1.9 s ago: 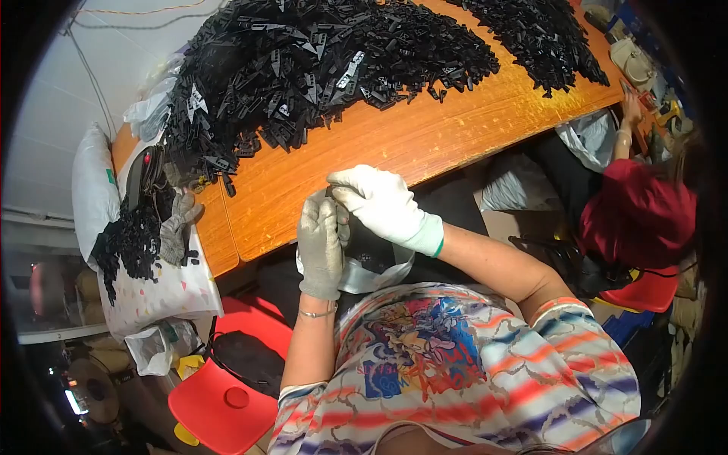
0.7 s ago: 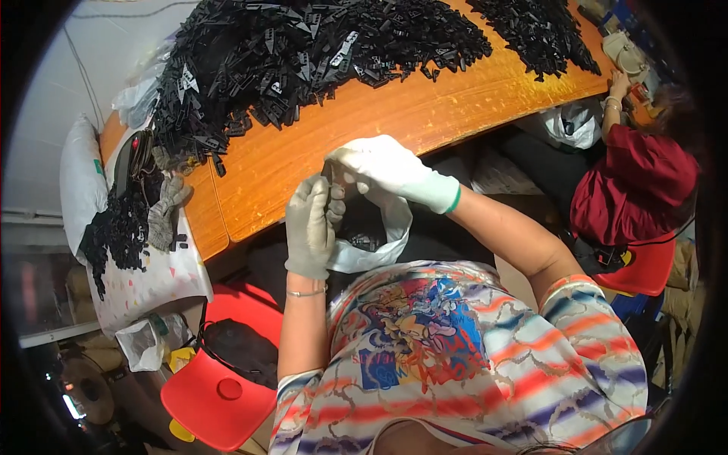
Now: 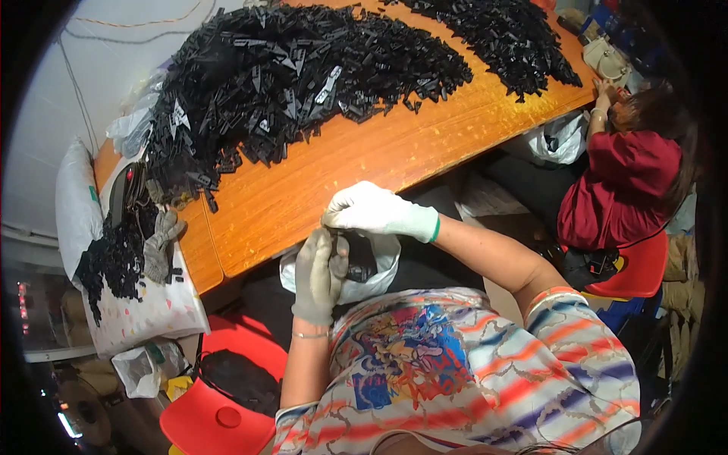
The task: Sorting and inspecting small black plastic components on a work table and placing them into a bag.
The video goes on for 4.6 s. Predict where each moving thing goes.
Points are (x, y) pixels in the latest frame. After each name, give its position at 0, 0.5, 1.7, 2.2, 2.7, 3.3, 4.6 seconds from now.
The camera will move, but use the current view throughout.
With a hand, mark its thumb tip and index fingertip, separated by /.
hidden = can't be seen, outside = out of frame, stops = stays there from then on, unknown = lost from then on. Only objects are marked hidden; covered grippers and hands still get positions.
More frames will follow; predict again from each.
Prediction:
long black plastic piece: hidden hidden (269, 180) (280, 194) (272, 191) (282, 197) (288, 198)
left hand: (324, 235)/(333, 223) (309, 252)/(311, 240) (258, 188)/(253, 167) (269, 196)/(274, 188) (283, 186)/(263, 182) (276, 210)/(278, 191) (290, 208)/(294, 198)
right hand: (331, 221)/(336, 223) (361, 120)/(361, 117) (356, 158)/(352, 156) (369, 166)/(367, 165) (365, 169)/(364, 166) (325, 187)/(319, 178) (297, 192)/(291, 181)

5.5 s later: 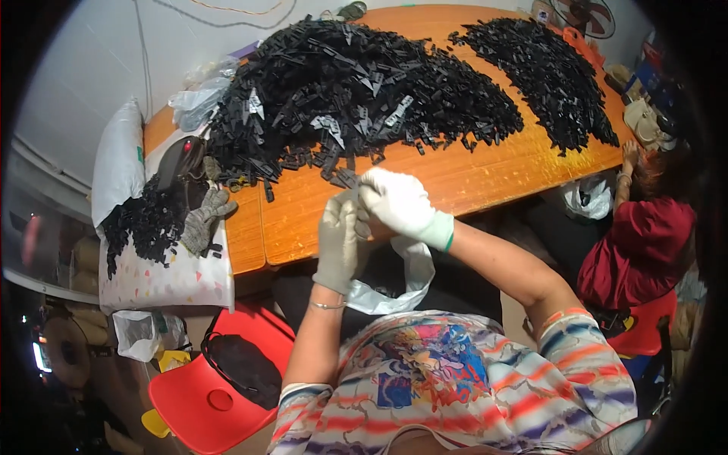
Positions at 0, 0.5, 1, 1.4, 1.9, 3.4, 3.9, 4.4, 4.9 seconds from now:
long black plastic piece: (355, 196) (369, 236) hidden hidden hidden hidden hidden hidden hidden
long black plastic piece: (337, 181) (337, 181) (337, 181) (335, 179) (340, 192) (353, 209) (362, 185) (369, 238) hidden
left hand: (352, 202)/(359, 204) (365, 237)/(372, 242) (344, 231)/(346, 218) (326, 186)/(329, 177) (333, 196)/(330, 193) (346, 217)/(351, 215) (354, 192)/(361, 191) (360, 235)/(371, 240) (357, 223)/(359, 208)
right hand: (365, 188)/(364, 184) (365, 223)/(372, 230) (371, 178)/(377, 174) (382, 185)/(392, 180) (393, 196)/(389, 196) (356, 214)/(361, 208) (367, 186)/(371, 182) (362, 227)/(365, 229) (373, 156)/(387, 158)

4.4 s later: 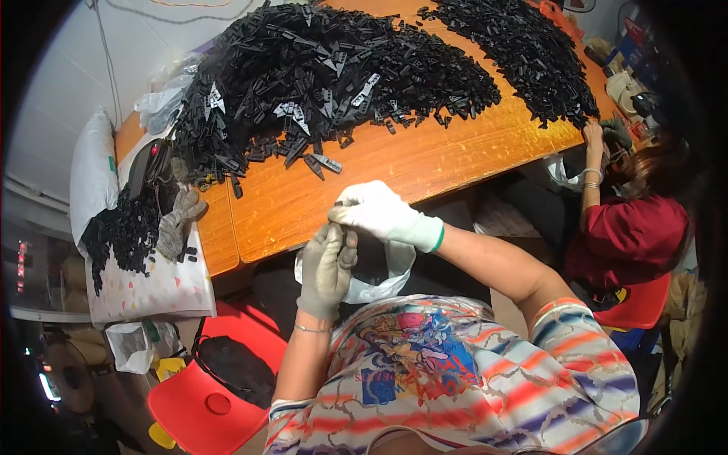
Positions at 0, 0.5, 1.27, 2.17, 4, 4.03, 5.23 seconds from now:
long black plastic piece: (328, 164) (328, 164) (321, 181) (308, 202) (310, 171) (315, 174) hidden
left hand: (332, 224)/(345, 228) (329, 211)/(329, 196) (328, 192)/(318, 187) (296, 192)/(313, 185) (304, 178)/(317, 187) (310, 183)/(321, 189) (301, 196)/(305, 177)
right hand: (333, 215)/(338, 217) (342, 139)/(357, 140) (348, 149)/(348, 148) (322, 177)/(322, 174) (316, 169)/(314, 161) (322, 166)/(319, 159) (382, 124)/(388, 117)

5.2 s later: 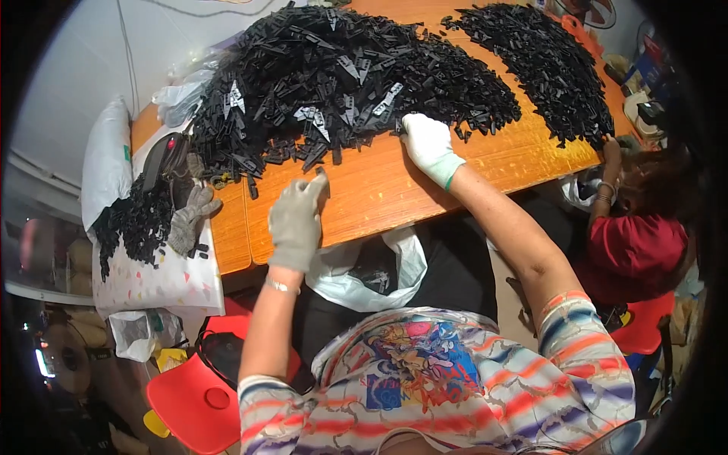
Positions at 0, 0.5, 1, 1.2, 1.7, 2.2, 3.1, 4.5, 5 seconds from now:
long black plastic piece: (320, 172) (325, 183) (335, 190) (335, 191) (340, 203) (357, 178) hidden hidden hidden
long black plastic piece: hidden hidden hidden hidden hidden hidden hidden (315, 183) (331, 199)
left hand: (317, 202)/(322, 183) (334, 194)/(328, 181) (335, 198)/(341, 189) (335, 199)/(341, 193) (336, 205)/(343, 212) (352, 181)/(359, 185) (348, 260)/(350, 245) (316, 183)/(308, 173) (323, 192)/(330, 177)
right hand: (402, 135)/(408, 128) (379, 170)/(382, 173) (349, 173)/(348, 168) (345, 179)/(346, 173) (344, 205)/(347, 200) (364, 178)/(364, 172) (391, 153)/(390, 148) (396, 155)/(396, 151) (351, 183)/(357, 183)

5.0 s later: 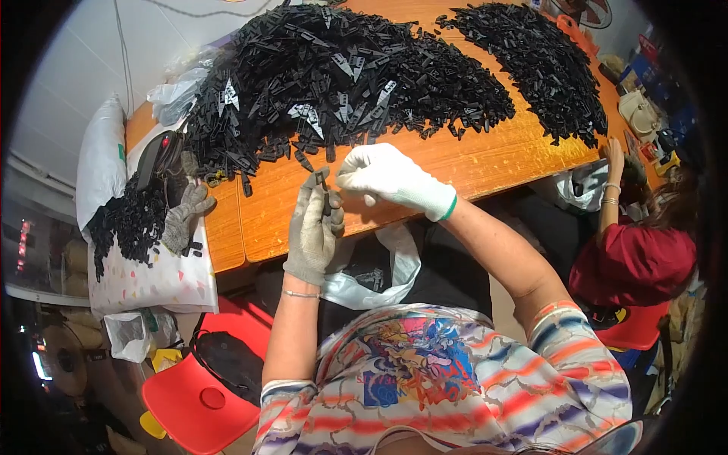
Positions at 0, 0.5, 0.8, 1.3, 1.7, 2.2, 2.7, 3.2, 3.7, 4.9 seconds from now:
long black plastic piece: (324, 196) (325, 190) (325, 187) (330, 194) (337, 173) (349, 203) hidden hidden hidden hidden
long black plastic piece: (304, 162) (304, 162) (304, 162) (304, 162) (304, 162) (304, 162) (304, 162) (294, 156) (310, 186) (329, 194)
small black plastic tip: hidden (397, 158) (397, 158) (397, 158) (397, 158) (397, 158) (392, 163) (386, 168) (358, 181) (332, 190)
left hand: (317, 189)/(324, 174) (319, 194)/(331, 188) (319, 194)/(331, 188) (326, 195)/(336, 197) (330, 176)/(339, 186) (339, 206)/(351, 212) (329, 256)/(329, 236) (297, 171)/(304, 162) (294, 178)/(310, 170) (324, 203)/(330, 195)
right hand: (345, 180)/(351, 180) (334, 172)/(332, 168) (334, 176)/(330, 171) (335, 197)/(340, 191) (342, 175)/(346, 172) (345, 188)/(347, 194) (391, 167)/(385, 162) (394, 174)/(391, 171) (366, 183)/(361, 180) (336, 197)/(335, 187)

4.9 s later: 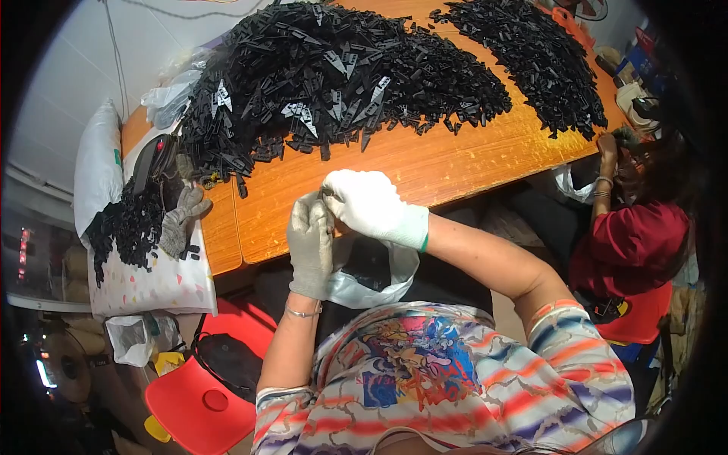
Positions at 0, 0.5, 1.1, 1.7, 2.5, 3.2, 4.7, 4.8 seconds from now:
long black plastic piece: (325, 151) (325, 151) (325, 151) (325, 151) (329, 148) (326, 161) (331, 181) (330, 184)
small black plastic tip: hidden hidden hidden hidden (377, 143) (373, 144) (332, 169) (332, 173)
left hand: (319, 203)/(324, 195) (322, 188)/(334, 195) (324, 198)/(334, 201) (332, 254)/(333, 244) (322, 160)/(312, 151) (323, 170)/(318, 168) (328, 188)/(334, 181) (328, 189)/(334, 183)
right hand: (330, 197)/(329, 186) (336, 196)/(341, 190) (350, 195)/(337, 173) (361, 198)/(363, 194) (387, 147)/(387, 144) (386, 153)/(386, 150) (339, 166)/(338, 168) (339, 171)/(338, 171)

